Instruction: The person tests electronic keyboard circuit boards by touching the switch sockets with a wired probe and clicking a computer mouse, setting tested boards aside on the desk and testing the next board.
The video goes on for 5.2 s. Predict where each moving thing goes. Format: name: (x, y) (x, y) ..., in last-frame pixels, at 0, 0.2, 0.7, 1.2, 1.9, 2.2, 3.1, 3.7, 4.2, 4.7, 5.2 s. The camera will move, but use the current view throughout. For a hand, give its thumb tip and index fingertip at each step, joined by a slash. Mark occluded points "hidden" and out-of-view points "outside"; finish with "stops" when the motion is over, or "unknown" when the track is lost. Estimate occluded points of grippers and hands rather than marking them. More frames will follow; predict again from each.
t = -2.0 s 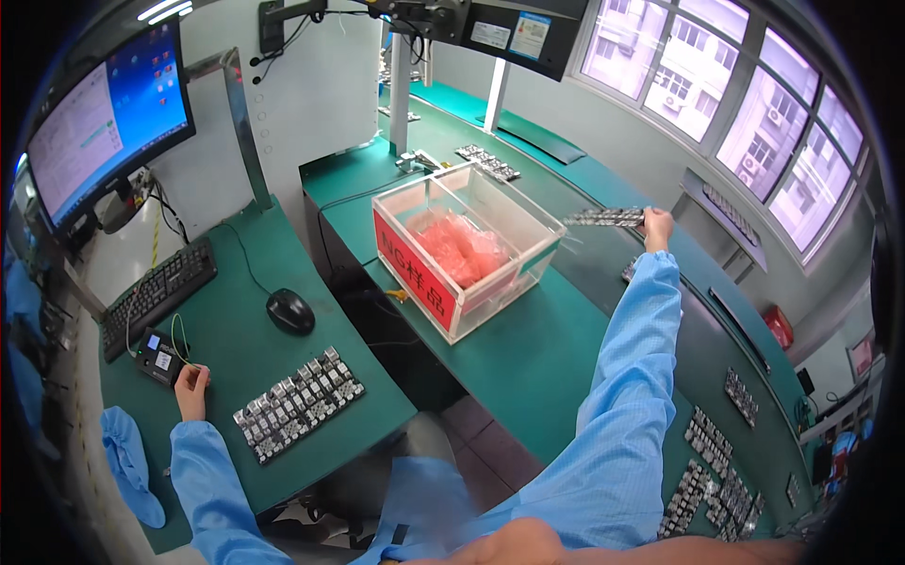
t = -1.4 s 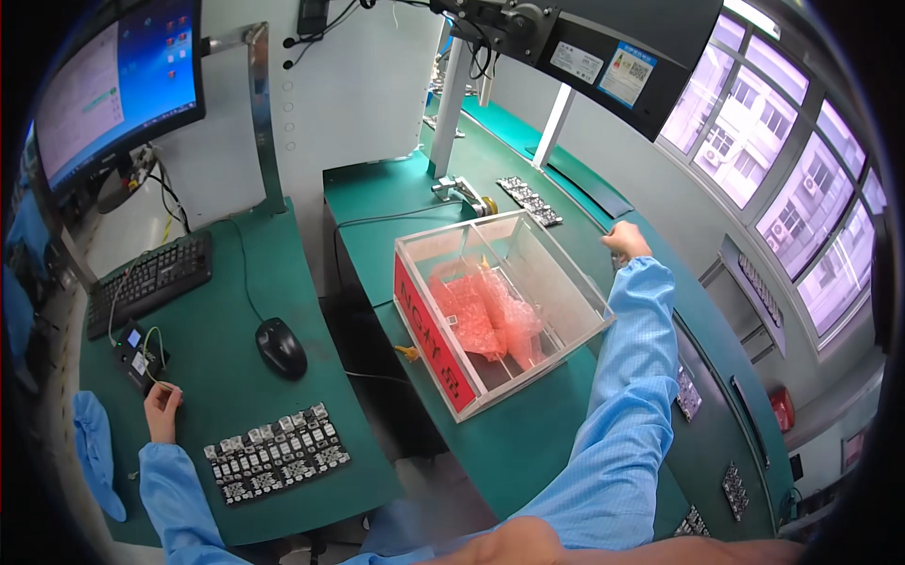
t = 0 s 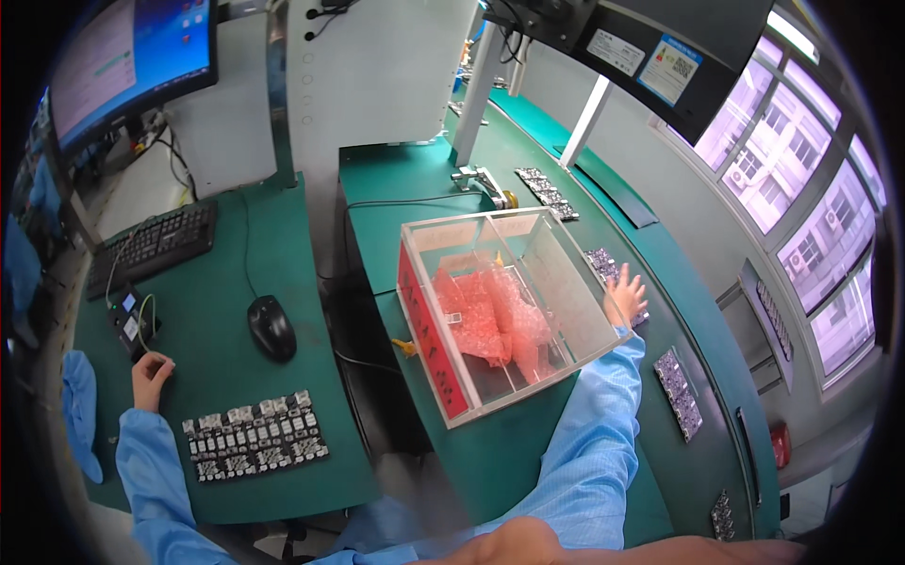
black circuit board panel with metal sockets: (254, 436) (254, 436) (243, 436) (187, 388) hidden hidden (188, 383) stops
probe with yellow-green wires: (150, 355) (165, 349) (185, 375) (153, 347) (169, 361) stops
black wired computer mouse: (271, 328) (271, 328) (271, 328) (271, 328) (271, 328) (271, 328) (271, 328) (276, 320) (277, 320) (69, 462) (69, 462)
left hand: (169, 363)/(167, 363) (182, 358)/(181, 358) (186, 387)/(188, 383) (154, 355)/(155, 350) (171, 368)/(169, 365) (171, 366)/(168, 365) (174, 373)/(169, 368) (175, 368)/(170, 365) (175, 367)/(171, 363) stops
right hand: (614, 278)/(627, 266) (694, 253)/(701, 248) (289, 464)/(260, 405) (209, 414)/(193, 361) unknown

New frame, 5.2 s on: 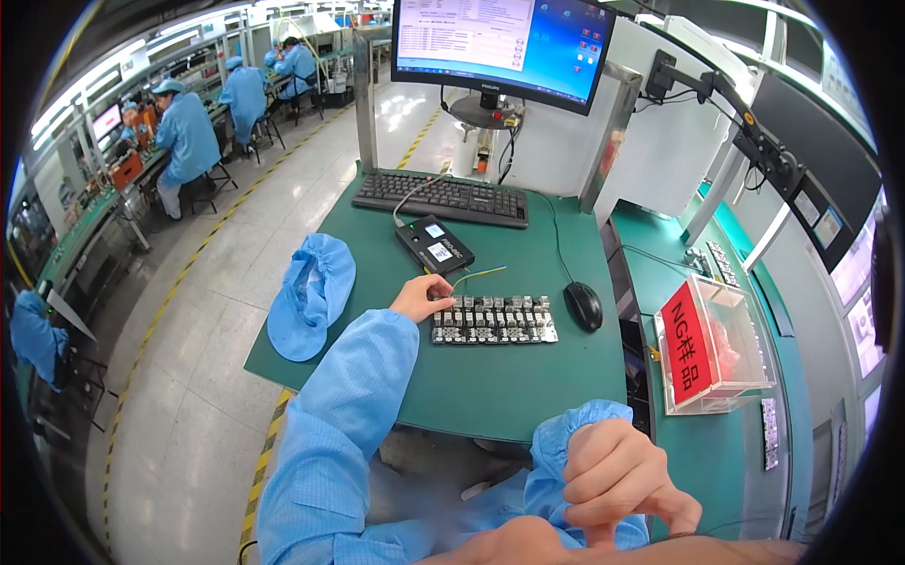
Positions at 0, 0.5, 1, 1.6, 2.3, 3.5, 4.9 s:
right hand: (570, 553)/(692, 532) (563, 558)/(665, 552) (615, 421)/(636, 402) (573, 300)/(576, 287) stops

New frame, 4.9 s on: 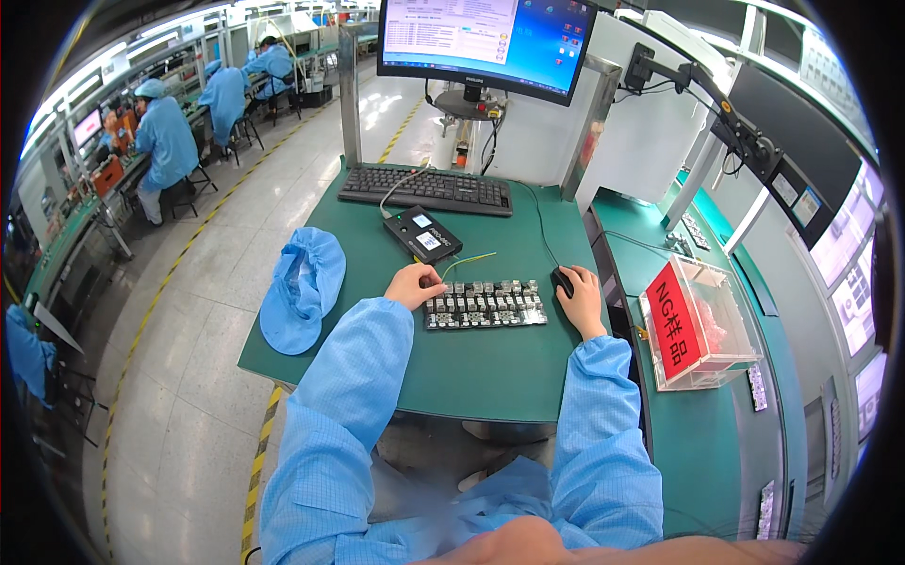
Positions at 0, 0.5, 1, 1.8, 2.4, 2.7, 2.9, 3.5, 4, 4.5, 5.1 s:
probe with yellow-green wires: (441, 280) (442, 279) (443, 278) (438, 278) (437, 279) (423, 271) (426, 274) (435, 281) (443, 287) stops
left hand: (444, 289)/(435, 286) (444, 288)/(436, 285) (444, 287)/(437, 285) (442, 288)/(434, 285) (438, 290)/(431, 286) (418, 279)/(411, 274) (413, 268)/(410, 265) (391, 265)/(388, 261) (446, 296)/(436, 292) stops
right hand: (561, 288)/(563, 269) (563, 286)/(566, 265) (561, 287)/(563, 267) (562, 285)/(562, 269) (560, 287)/(563, 270) (552, 285)/(555, 269) (543, 280)/(549, 265) (535, 279)/(539, 267) (558, 294)/(562, 275) (563, 291)/(568, 270) (575, 282)/(583, 267)

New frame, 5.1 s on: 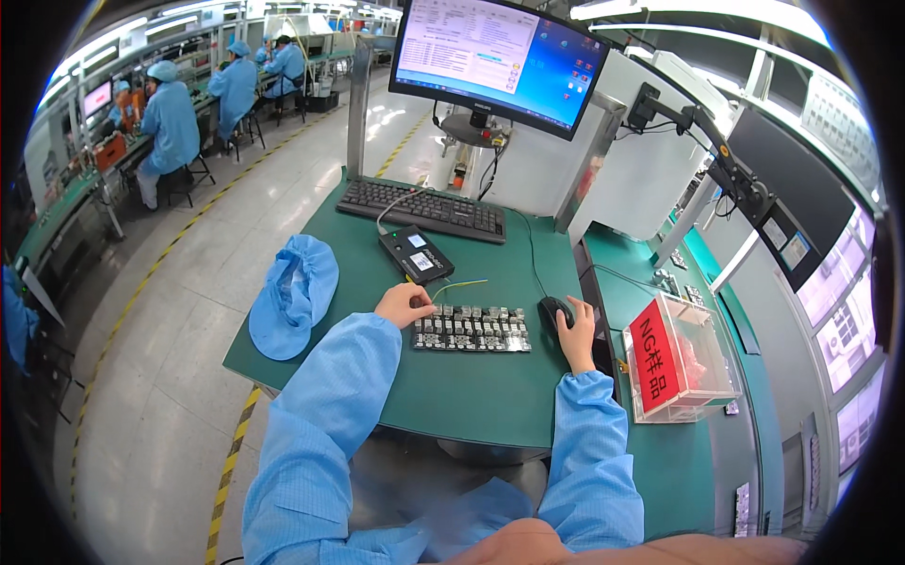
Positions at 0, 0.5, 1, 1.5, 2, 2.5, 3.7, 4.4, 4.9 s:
right hand: (560, 312)/(569, 298) (462, 483)/(453, 490) (477, 522)/(454, 536) (496, 523)/(478, 541) (497, 513)/(490, 534) (485, 509)/(478, 540) (544, 306)/(548, 296) (544, 314)/(546, 296) (544, 314)/(546, 297)

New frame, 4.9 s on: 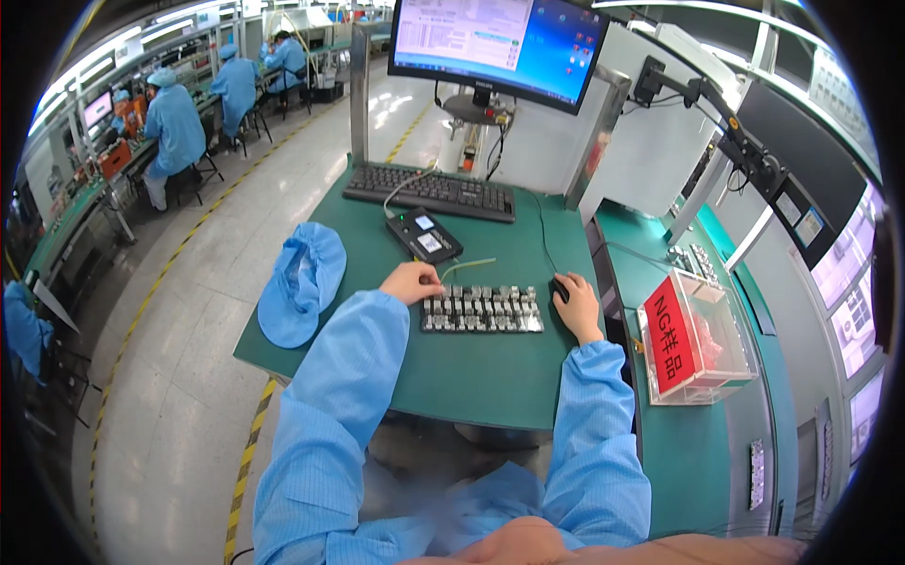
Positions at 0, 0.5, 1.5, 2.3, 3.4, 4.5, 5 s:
probe with yellow-green wires: (441, 281) (471, 275) (470, 285) stops
left hand: (441, 292)/(433, 288) (470, 285)/(463, 282) (470, 294)/(462, 290) stops

